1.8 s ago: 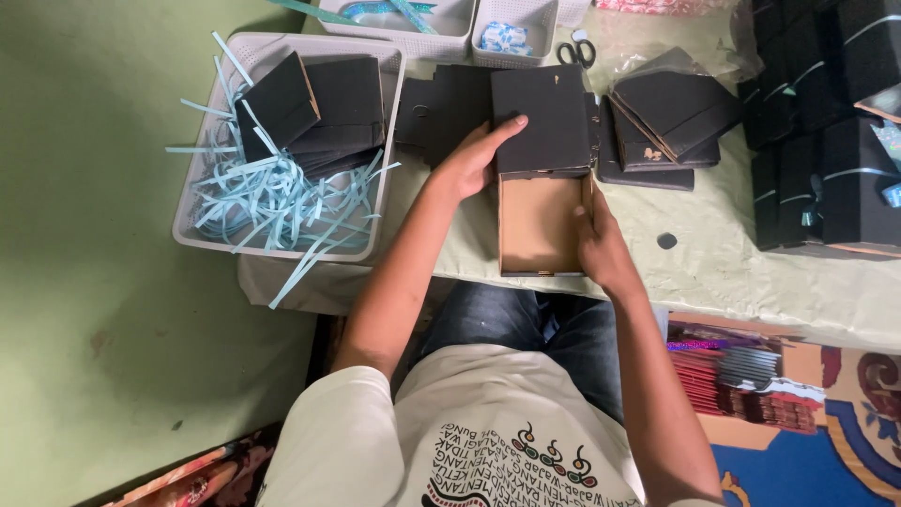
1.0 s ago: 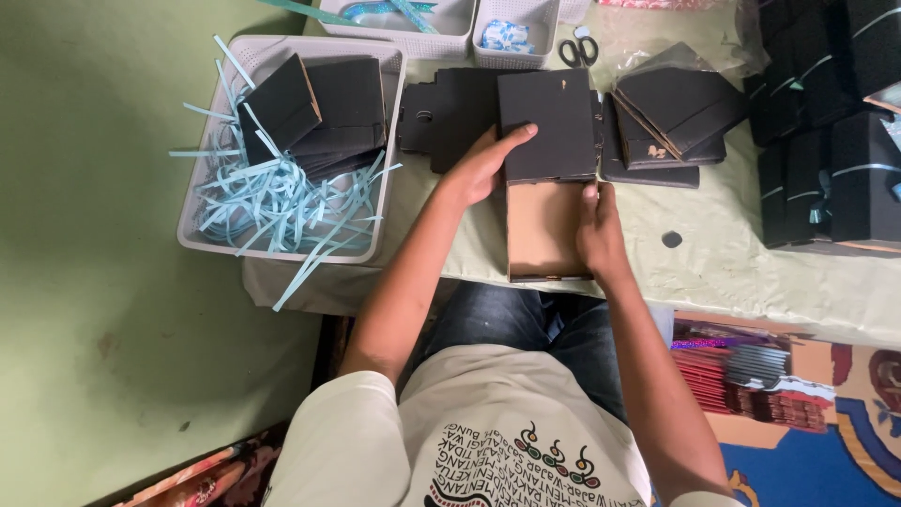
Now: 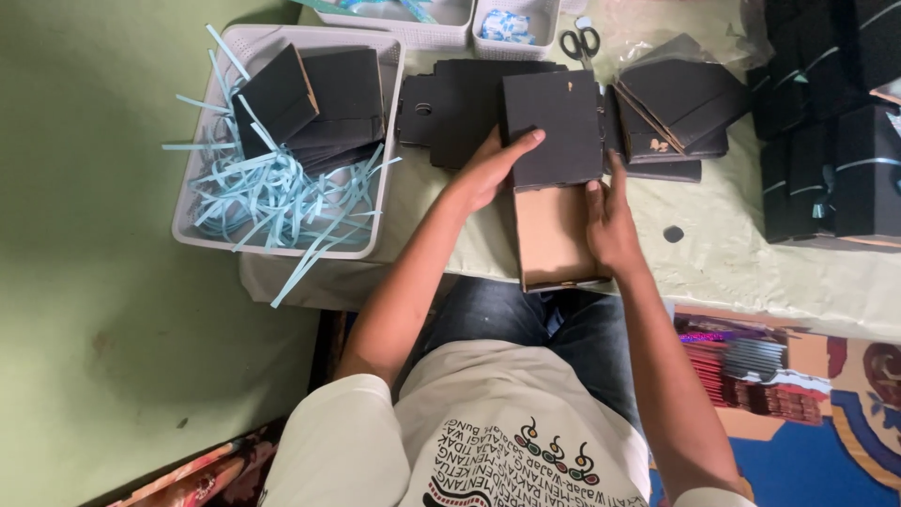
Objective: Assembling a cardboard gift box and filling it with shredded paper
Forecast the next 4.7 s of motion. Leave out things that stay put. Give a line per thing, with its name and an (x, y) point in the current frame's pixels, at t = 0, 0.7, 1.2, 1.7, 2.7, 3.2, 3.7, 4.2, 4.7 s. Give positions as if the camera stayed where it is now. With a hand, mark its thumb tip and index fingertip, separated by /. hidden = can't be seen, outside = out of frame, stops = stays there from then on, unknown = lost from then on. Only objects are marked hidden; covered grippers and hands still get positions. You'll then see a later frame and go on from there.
black cardboard box sleeve: (553, 130) (571, 121) (579, 122) (610, 137) (652, 165) (618, 161) (628, 165) (667, 159) (667, 173)
black box tray with brown interior: (560, 237) (565, 228) (558, 228) (559, 242) (538, 237) (537, 243) (537, 243) (537, 243) (543, 238)
left hand: (547, 128)/(521, 118) (546, 179)/(527, 101) (542, 175)/(528, 125) (566, 190)/(552, 123) (525, 193)/(524, 172) (606, 163)/(552, 127) (605, 180)/(583, 143) (565, 165)/(549, 153) (529, 196)/(525, 180)
right hand: (595, 178)/(611, 148) (600, 182)/(606, 163) (601, 182)/(611, 161) (631, 158)/(623, 171) (653, 199)/(647, 196) (615, 216)/(619, 191) (636, 153)/(656, 160) (687, 147)/(679, 169) (693, 170)/(669, 199)

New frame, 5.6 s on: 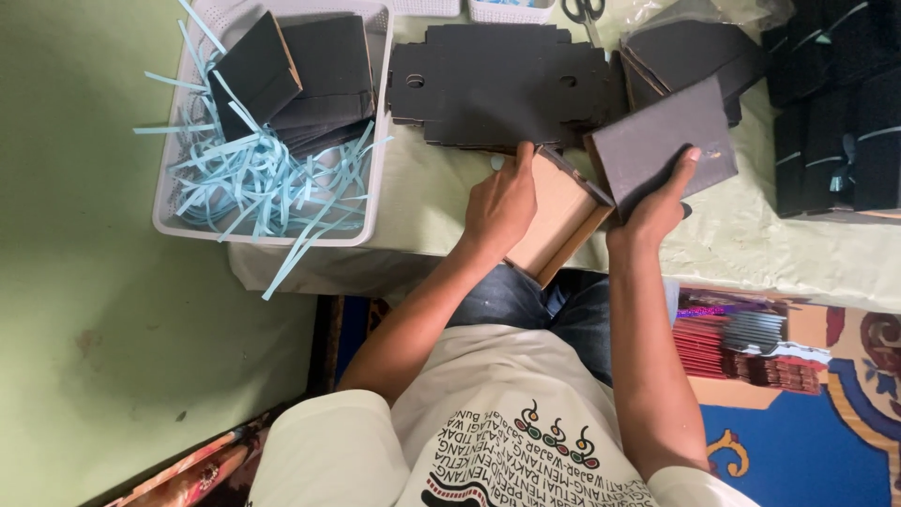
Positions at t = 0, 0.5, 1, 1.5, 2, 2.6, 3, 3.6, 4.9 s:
black cardboard box sleeve: (663, 146) (654, 145) (648, 148) (645, 152) (647, 154) (646, 152) (628, 144) (533, 78) (503, 209)
black box tray with brown interior: (550, 215) (550, 217) (554, 220) (556, 225) (557, 227) (552, 224) (548, 236) (588, 176) (599, 221)
left hand: (518, 179)/(526, 152) (531, 178)/(538, 150) (538, 179)/(552, 153) (552, 185)/(556, 163) (549, 180)/(554, 163) (544, 172)/(560, 163) (564, 160)/(548, 138) (507, 100)/(486, 109) (488, 149)/(495, 142)
right hand: (694, 120)/(671, 173) (683, 131)/(650, 167) (677, 126)/(639, 159) (672, 135)/(642, 158) (669, 145)/(643, 165) (668, 143)/(648, 166) (642, 132)/(638, 152) (654, 189)/(638, 188) (654, 175)/(639, 185)

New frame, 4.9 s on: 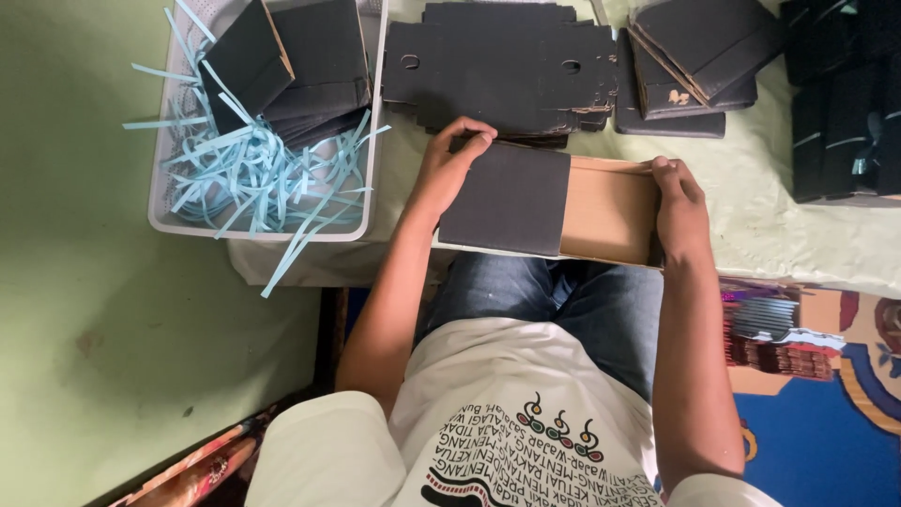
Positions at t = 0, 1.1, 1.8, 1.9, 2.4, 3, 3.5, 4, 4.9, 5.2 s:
black cardboard box sleeve: (505, 199) (512, 200) (539, 100) (551, 49) (533, 33) (521, 32) stops
black box tray with brown interior: (605, 210) (598, 217) (607, 174) (594, 143) (518, 124) (507, 123) stops
bunch of light blue shredded paper: hidden hidden hidden hidden hidden hidden (268, 146) (249, 139) (276, 73) (298, 63)
left hand: (489, 137)/(496, 130) (502, 138)/(504, 135) (435, 85)/(446, 66) (424, 96)/(434, 77) (371, 186)/(382, 164) (277, 164)/(285, 125) (264, 142)/(277, 132) (234, 134)/(229, 111) (267, 118)/(242, 86) (240, 128)/(221, 96)
right hand: (663, 161)/(648, 171) (644, 172)/(631, 174) (668, 156)/(642, 150) (661, 151)/(644, 141) (570, 154)/(556, 155) (402, 168)/(413, 149) (274, 166)/(248, 113) (259, 150)/(246, 127) (274, 55)/(288, 66) (302, 49)/(311, 57)

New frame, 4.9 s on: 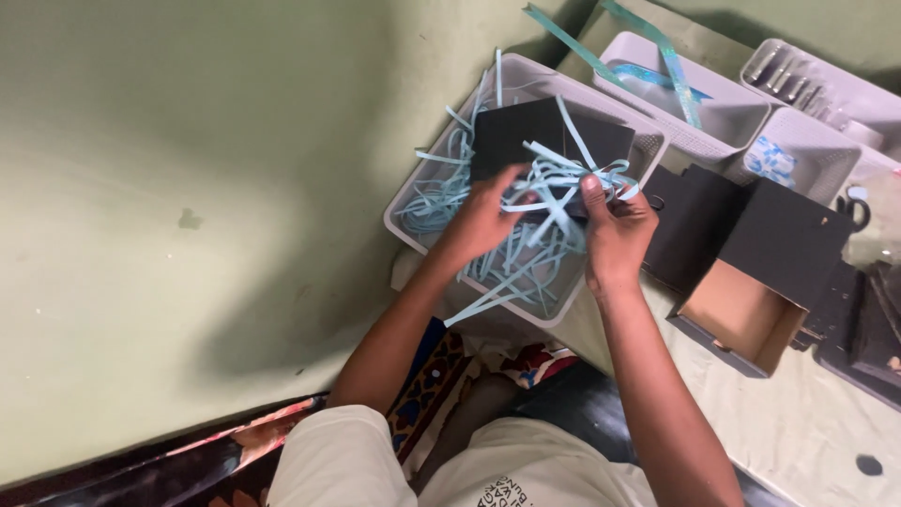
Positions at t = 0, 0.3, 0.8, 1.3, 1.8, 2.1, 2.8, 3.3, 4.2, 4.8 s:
black cardboard box sleeve: (786, 242) (786, 242) (786, 242) (786, 242) (786, 242) (786, 242) (786, 242) (786, 242) (786, 242) (822, 275)
black box tray with brown interior: (739, 315) (739, 315) (739, 315) (739, 315) (739, 315) (739, 315) (739, 315) (739, 315) (739, 315) (759, 357)
bunch of light blue shredded paper: (574, 183) (595, 184) (711, 190) (791, 272) (797, 372) (757, 351) (807, 346) (722, 319) (749, 324) (790, 361)
left hand: (537, 206)/(532, 173) (490, 187)/(495, 160) (496, 237)/(493, 153) (735, 267)/(745, 268) (833, 331)/(821, 342) (786, 312)/(780, 339) (801, 342)/(859, 360) (711, 339)/(726, 319) (733, 340)/(745, 300) (761, 376)/(786, 341)
right hand: (591, 176)/(593, 187) (610, 179)/(607, 184) (740, 178)/(736, 180) (807, 286)/(793, 282) (801, 400)/(805, 396) (764, 370)/(778, 367) (822, 362)/(836, 347) (735, 333)/(731, 325) (734, 376)/(802, 368) (758, 420)/(766, 414)

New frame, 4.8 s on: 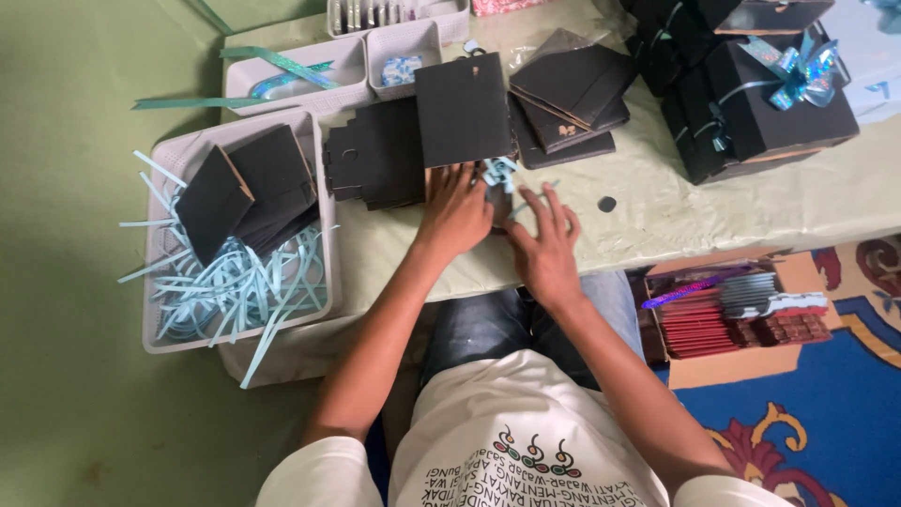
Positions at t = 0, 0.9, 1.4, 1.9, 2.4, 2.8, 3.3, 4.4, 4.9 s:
black cardboard box sleeve: (463, 110) (605, 143) (608, 133) stops
black box tray with brown interior: (470, 194) (601, 225) stops
bunch of light blue shredded paper: (496, 179) (624, 215) (613, 209) (609, 204) stops
left hand: (489, 205)/(484, 168) (597, 245)/(610, 202) (585, 251)/(588, 212) (584, 243)/(603, 216) (592, 234)/(592, 220) (590, 231)/(587, 219) (588, 226)/(585, 218) (581, 228)/(587, 219) (590, 225)/(592, 214)
right hand: (508, 234)/(506, 226) (634, 272)/(692, 245) (589, 252)/(637, 213) (589, 245)/(598, 227) (599, 234)/(607, 220) (598, 234)/(609, 222) (620, 228)/(631, 206) (620, 230)/(627, 211) (600, 229)/(619, 201)

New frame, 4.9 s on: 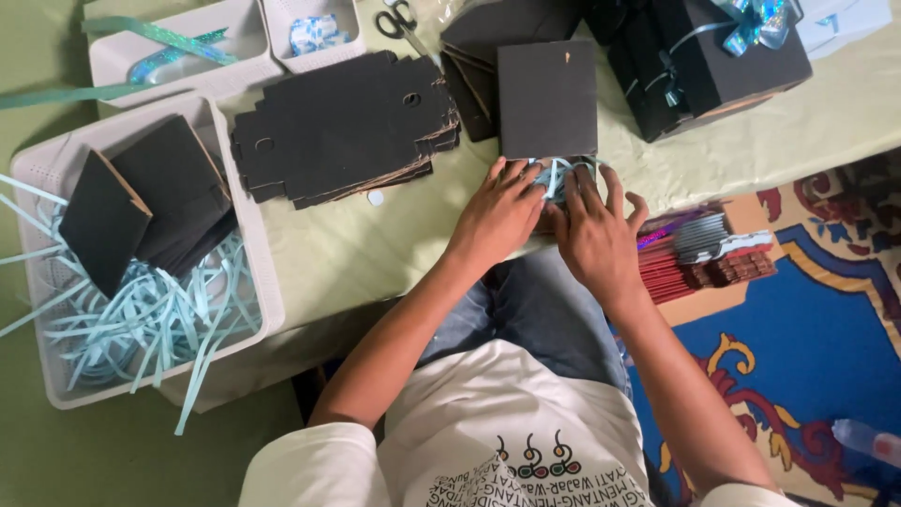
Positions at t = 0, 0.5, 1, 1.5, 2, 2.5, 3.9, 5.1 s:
left hand: (542, 203)/(543, 190) (550, 193)/(544, 181) (551, 182)/(552, 168) (565, 194)/(564, 175) (577, 250)/(558, 191) (578, 236)/(568, 194) (574, 202)/(569, 170) (555, 189)/(565, 179)
right hand: (552, 208)/(570, 175) (554, 199)/(568, 156) (560, 189)/(563, 184) (563, 189)/(568, 189) (564, 179)/(570, 166) (571, 175)/(580, 157) (577, 169)/(596, 158) (574, 193)/(570, 180)

